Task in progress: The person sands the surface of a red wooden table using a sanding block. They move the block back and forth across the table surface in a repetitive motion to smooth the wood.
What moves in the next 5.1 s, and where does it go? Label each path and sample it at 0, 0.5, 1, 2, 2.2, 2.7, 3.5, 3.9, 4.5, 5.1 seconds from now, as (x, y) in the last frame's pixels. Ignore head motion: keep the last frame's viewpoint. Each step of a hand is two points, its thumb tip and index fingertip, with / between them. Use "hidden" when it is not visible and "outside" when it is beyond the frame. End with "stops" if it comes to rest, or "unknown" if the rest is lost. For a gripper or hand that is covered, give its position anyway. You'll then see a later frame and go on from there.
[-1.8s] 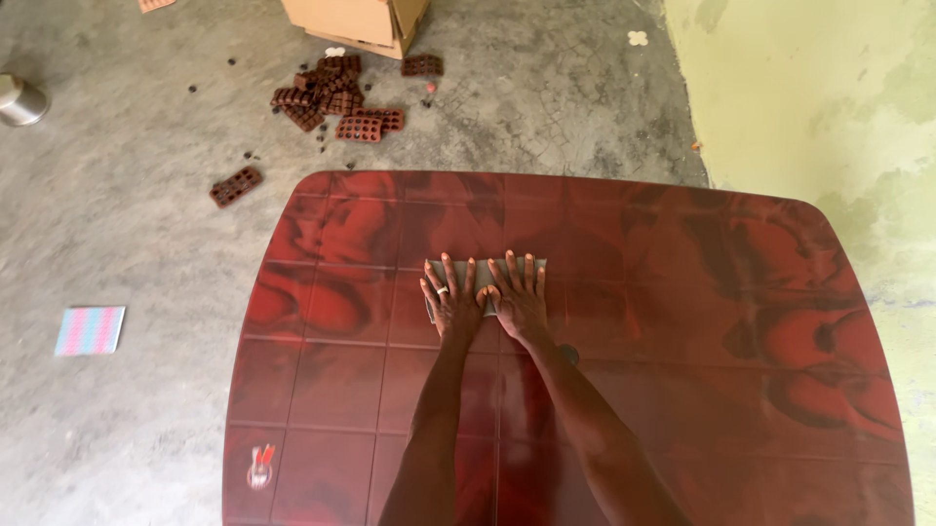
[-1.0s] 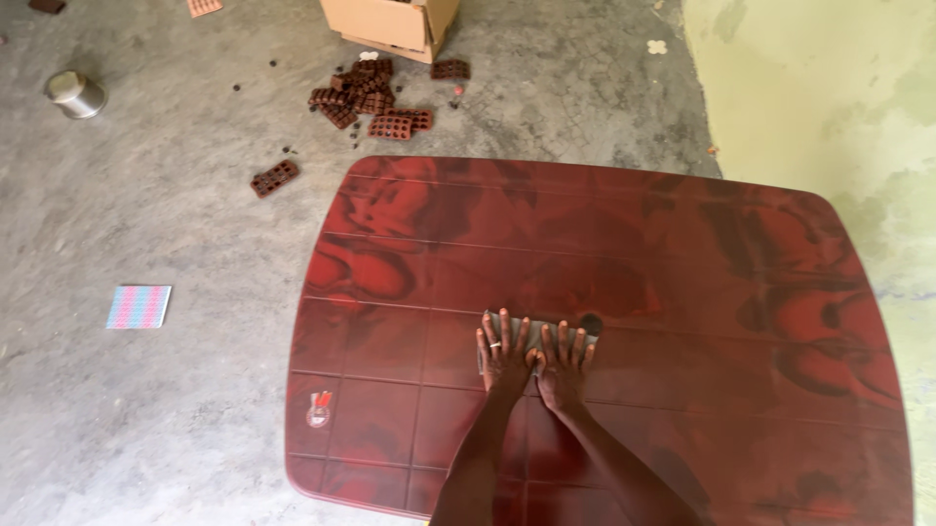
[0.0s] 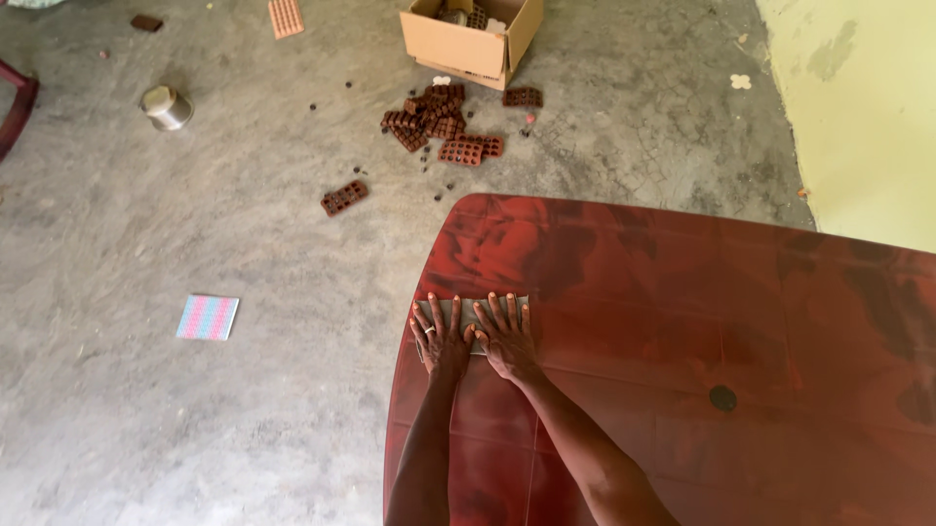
gray folded sandpaper sheet: (472, 324) (498, 301) (618, 294) (784, 363) (769, 363) (648, 326) (487, 378) (602, 392) (827, 471) (703, 445)
left hand: (473, 325)/(455, 296) (498, 303)/(481, 275) (617, 298)/(601, 267) (784, 370)/(772, 333) (765, 371)/(755, 335) (638, 331)/(628, 297) (480, 387)/(464, 357) (596, 400)/(579, 365) (814, 485)/(799, 436) (690, 463)/(685, 416)
right hand: (476, 332)/(478, 303) (503, 308)/(505, 279) (625, 303)/(627, 274) (790, 372)/(795, 342) (768, 372)/(768, 341) (640, 335)/(641, 305) (483, 396)/(480, 362) (604, 404)/(596, 373) (834, 492)/(837, 453) (693, 471)/(698, 433)

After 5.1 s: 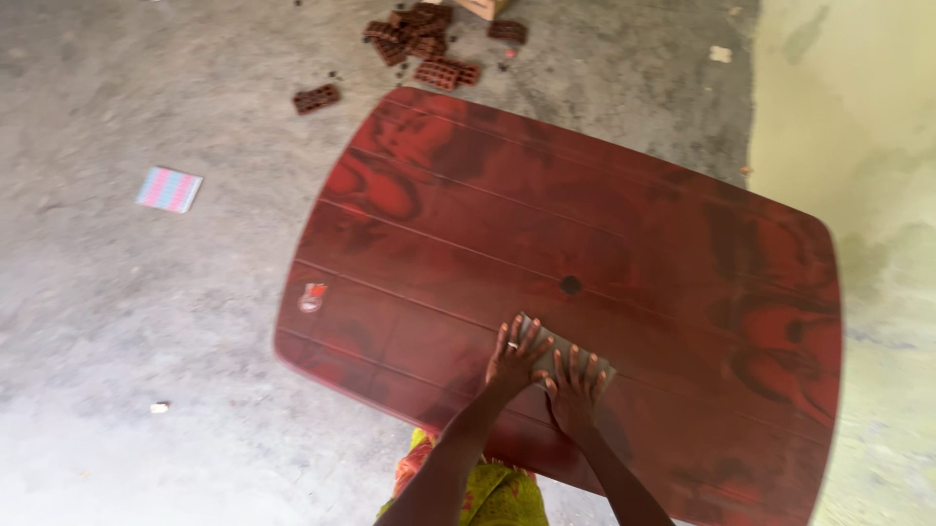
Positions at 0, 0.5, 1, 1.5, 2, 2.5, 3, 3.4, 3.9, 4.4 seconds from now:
gray folded sandpaper sheet: (560, 358) (400, 313) (470, 344) (638, 371) (634, 347) (605, 309) (621, 301) (524, 252) (432, 225) (557, 223)
left hand: (549, 374)/(553, 335) (400, 323)/(386, 289) (476, 358)/(458, 321) (634, 394)/(630, 350) (591, 356)/(554, 306) (583, 355)/(546, 286) (591, 352)/(560, 288) (514, 308)/(496, 253) (433, 270)/(413, 239) (550, 282)/(540, 245)
right hand: (544, 375)/(556, 345) (409, 327)/(399, 301) (486, 366)/(469, 338) (653, 372)/(679, 349) (621, 324)/(652, 312) (577, 304)/(595, 276) (606, 281)/(640, 264) (504, 258)/(516, 231) (409, 234)/(413, 204) (531, 216)/(548, 187)

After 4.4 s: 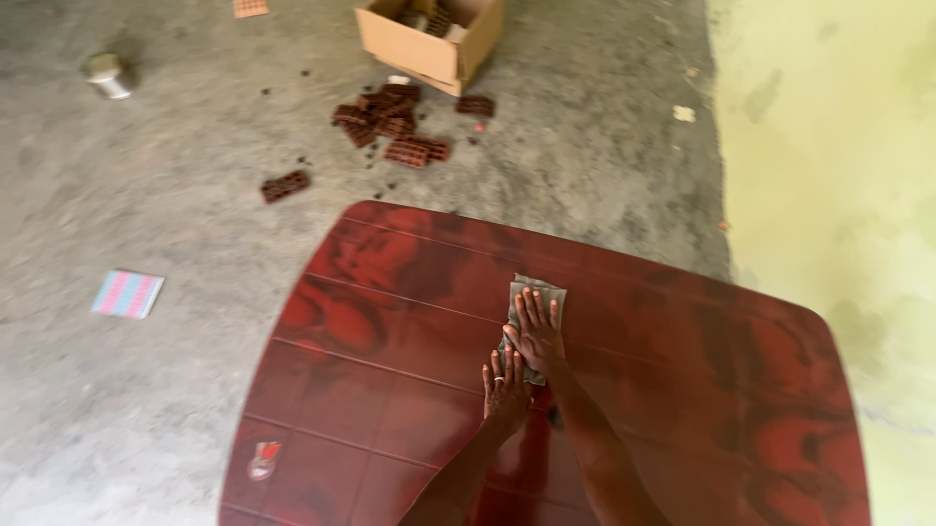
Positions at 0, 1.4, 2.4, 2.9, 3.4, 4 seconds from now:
gray folded sandpaper sheet: (532, 329) (702, 525) (599, 487) (520, 473) (511, 468) outside
left hand: (531, 393)/(516, 352) outside/(658, 525) (595, 511)/(593, 462) (497, 503)/(505, 455) (514, 516)/(509, 468) outside
right hand: (503, 325)/(519, 291) (696, 503)/(747, 497) (600, 508)/(637, 479) (514, 492)/(537, 454) (508, 496)/(520, 454) outside/(769, 510)

